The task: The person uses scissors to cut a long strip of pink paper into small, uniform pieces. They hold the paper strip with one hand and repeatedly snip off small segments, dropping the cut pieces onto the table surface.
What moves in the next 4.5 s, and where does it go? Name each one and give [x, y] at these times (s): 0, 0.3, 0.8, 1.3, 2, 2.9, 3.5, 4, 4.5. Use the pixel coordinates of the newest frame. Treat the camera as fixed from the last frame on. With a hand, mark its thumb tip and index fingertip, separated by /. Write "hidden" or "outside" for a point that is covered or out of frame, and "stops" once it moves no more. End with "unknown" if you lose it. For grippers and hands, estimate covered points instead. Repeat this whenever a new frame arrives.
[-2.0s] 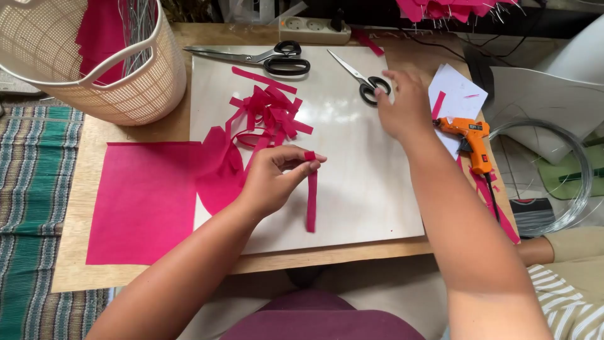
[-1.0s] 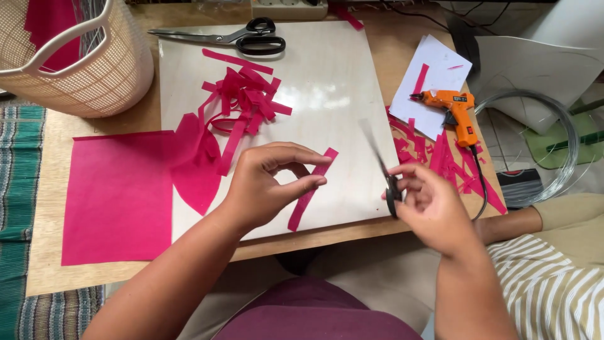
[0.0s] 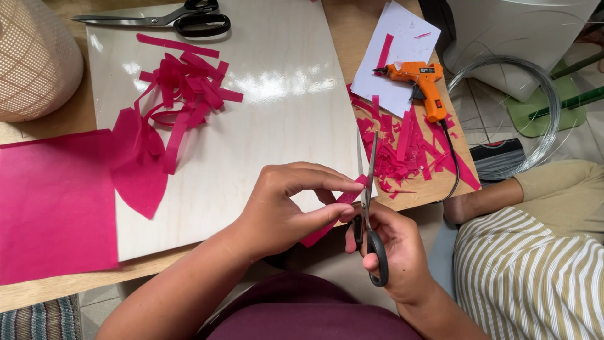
small black-handled scissors: [365, 208] [362, 204] [359, 201] [359, 205] [356, 210] [354, 206] [368, 193] [361, 196] [361, 197]
pink paper strip: [334, 211] [323, 212] [317, 213] [301, 218] [297, 183] [294, 156] [136, 11] [131, 34] [126, 56]
left hand: [352, 210]/[358, 187] [347, 204]/[353, 182] [344, 203]/[350, 181] [340, 200]/[352, 186] [323, 184]/[318, 175] [313, 166]/[312, 156] [128, 10]/[142, 6] [164, 41]/[176, 25] [187, 80]/[201, 79]
right hand: [369, 261]/[343, 217] [368, 261]/[341, 222] [362, 258]/[340, 222] [360, 263]/[342, 229] [360, 274]/[342, 239] [348, 256]/[343, 234] [364, 232]/[351, 212] [356, 235]/[344, 212] [356, 235]/[344, 213]

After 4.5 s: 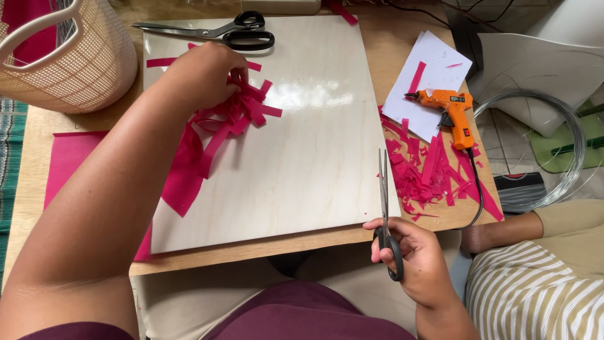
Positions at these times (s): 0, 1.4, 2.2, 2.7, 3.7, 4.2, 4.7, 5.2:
small black-handled scissors: [385, 213] [389, 222] [386, 220] [385, 224] [385, 230] [388, 224] [398, 215] [394, 211]
pink paper strip: [236, 80] [361, 233] [355, 230] [347, 210] [353, 174] [358, 156] [234, 66] [193, 90]
left hand: [227, 86]/[240, 86] [363, 223]/[384, 202] [364, 226]/[383, 203] [345, 207]/[361, 199] [348, 172]/[369, 161] [349, 160]/[370, 147] [221, 57]/[237, 42] [263, 101]/[268, 90]
right hand: [379, 250]/[366, 227] [391, 274]/[360, 232] [384, 271]/[361, 235] [383, 278]/[363, 245] [389, 288]/[373, 256] [383, 272]/[375, 249] [385, 249]/[380, 228] [381, 246]/[378, 225]

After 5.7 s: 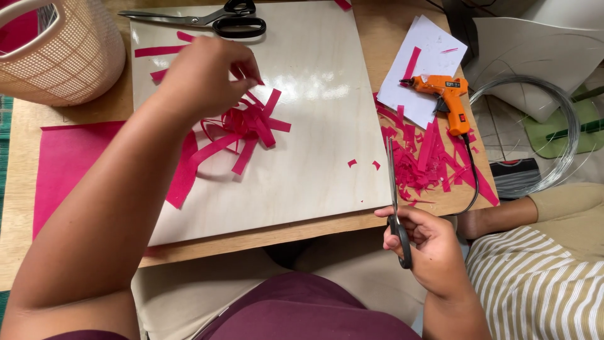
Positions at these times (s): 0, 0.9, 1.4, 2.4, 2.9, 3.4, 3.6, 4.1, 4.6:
small black-handled scissors: [394, 200] [395, 203] [382, 216] [379, 218] [375, 219] stops
pink paper strip: [243, 83] hidden [353, 215] [354, 227] [345, 206] [324, 188] [320, 181] [319, 170] [328, 162]
left hand: [245, 82]/[254, 81] [319, 104]/[296, 108] [362, 181]/[348, 181] [370, 196]/[352, 197] [364, 195]/[348, 188] [354, 185]/[343, 173] [354, 186]/[343, 171] [354, 184]/[344, 168] [346, 178]/[351, 161]
right hand: [382, 235]/[378, 215] [397, 244]/[367, 212] [385, 275]/[357, 230] [378, 274]/[356, 234] [375, 273]/[354, 239] [370, 281]/[355, 244] [370, 283]/[356, 246] [367, 281]/[357, 249] [368, 274]/[360, 248]

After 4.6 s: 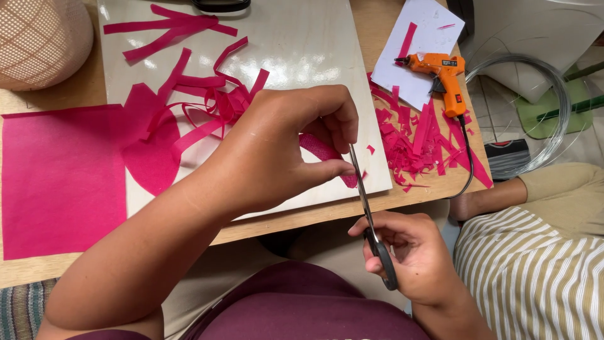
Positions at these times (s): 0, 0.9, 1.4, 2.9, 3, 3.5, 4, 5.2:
small black-handled scissors: [365, 208] [389, 188] [388, 187] [379, 215] [377, 214] [372, 213] [366, 216] [365, 218]
pink paper strip: [319, 149] [165, 15] [150, 40] stops
pink paper strip: [217, 67] [217, 67] [225, 50] [357, 219] [356, 218] [351, 204] [306, 196] [306, 162]
left hand: [339, 165]/[344, 147] [150, 9]/[181, 10] [232, 49]/[230, 47] [372, 195]/[358, 212] [371, 195]/[357, 211] [360, 191]/[351, 200] [352, 186]/[344, 187] [347, 188]/[316, 150]
right hand: [362, 264]/[354, 236] [377, 224]/[371, 204] [376, 222]/[369, 203] [381, 287]/[350, 231] [379, 285]/[349, 231] [367, 283]/[348, 236] [362, 289]/[347, 243] [365, 290]/[352, 252]

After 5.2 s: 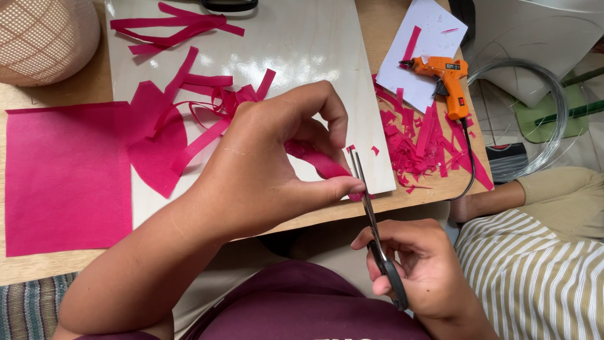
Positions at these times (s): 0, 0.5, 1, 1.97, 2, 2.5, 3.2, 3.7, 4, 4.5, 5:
small black-handled scissors: [372, 218] [377, 202] [374, 194] [381, 196] [381, 196] [411, 186] [407, 191] [403, 195] [403, 196] [391, 203] [372, 215]
pink paper strip: [321, 161] [340, 141] [338, 132] [340, 141] [341, 141] [193, 47] hidden hidden hidden [165, 31] [165, 31]
pink paper strip: [177, 79] [177, 79] [177, 79] [177, 79] [177, 79] [177, 79] [177, 79] [183, 61] [183, 32] [317, 170] [345, 214]
left hand: [357, 188]/[329, 149] [373, 170]/[346, 128] [369, 158]/[342, 123] [375, 170]/[346, 134] [375, 170]/[345, 135] [229, 55]/[208, 41] [179, 30]/[169, 31] [189, 59]/[188, 64] [192, 30]/[184, 29] [333, 146]/[336, 125] [361, 191]/[327, 175]
right hand: [373, 289]/[358, 252] [377, 263]/[364, 235] [363, 243]/[362, 223] [396, 250]/[361, 230] [396, 249]/[361, 229] [421, 225]/[383, 201] [412, 233]/[382, 207] [406, 236]/[380, 213] [405, 237]/[380, 211] [392, 262]/[359, 211] [374, 285]/[346, 234]

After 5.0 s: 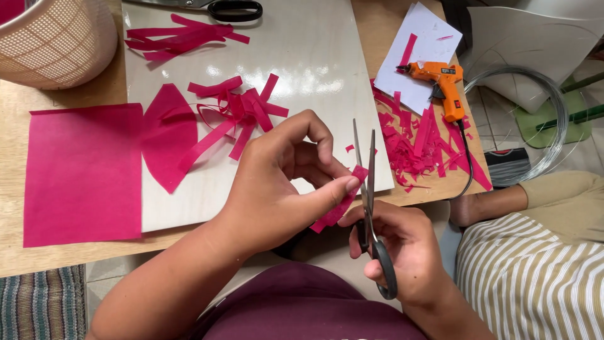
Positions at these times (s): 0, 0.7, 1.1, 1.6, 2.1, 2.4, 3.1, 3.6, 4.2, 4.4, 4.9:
small black-handled scissors: [368, 207] [367, 203] [368, 200] [364, 206] [363, 211] [364, 209] [380, 183] [393, 176] [388, 179] [390, 181] [385, 185]
pink paper strip: [341, 200] [343, 203] [341, 203] [319, 188] [307, 171] [308, 162] [298, 112] [142, 27] [166, 42] stops
pink paper strip: [215, 89] [215, 89] [215, 89] [215, 89] [215, 89] [215, 89] [215, 89] [215, 89] [222, 86] [224, 85] [273, 112]
left hand: [356, 182]/[324, 166] [357, 184]/[325, 180] [359, 182]/[326, 179] [350, 187]/[320, 172] [350, 183]/[326, 155] [348, 177]/[332, 149] [330, 127]/[311, 101] [165, 20]/[175, 21] [225, 92]/[225, 80] [230, 90]/[227, 85] [286, 114]/[271, 85]
right hand: [369, 270]/[344, 227] [366, 263]/[347, 221] [365, 262]/[347, 218] [363, 271]/[347, 234] [363, 277]/[348, 242] [363, 275]/[350, 242] [365, 216]/[361, 200] [381, 209]/[374, 194] [376, 214]/[371, 196] [377, 215]/[372, 197] [373, 220]/[368, 202]

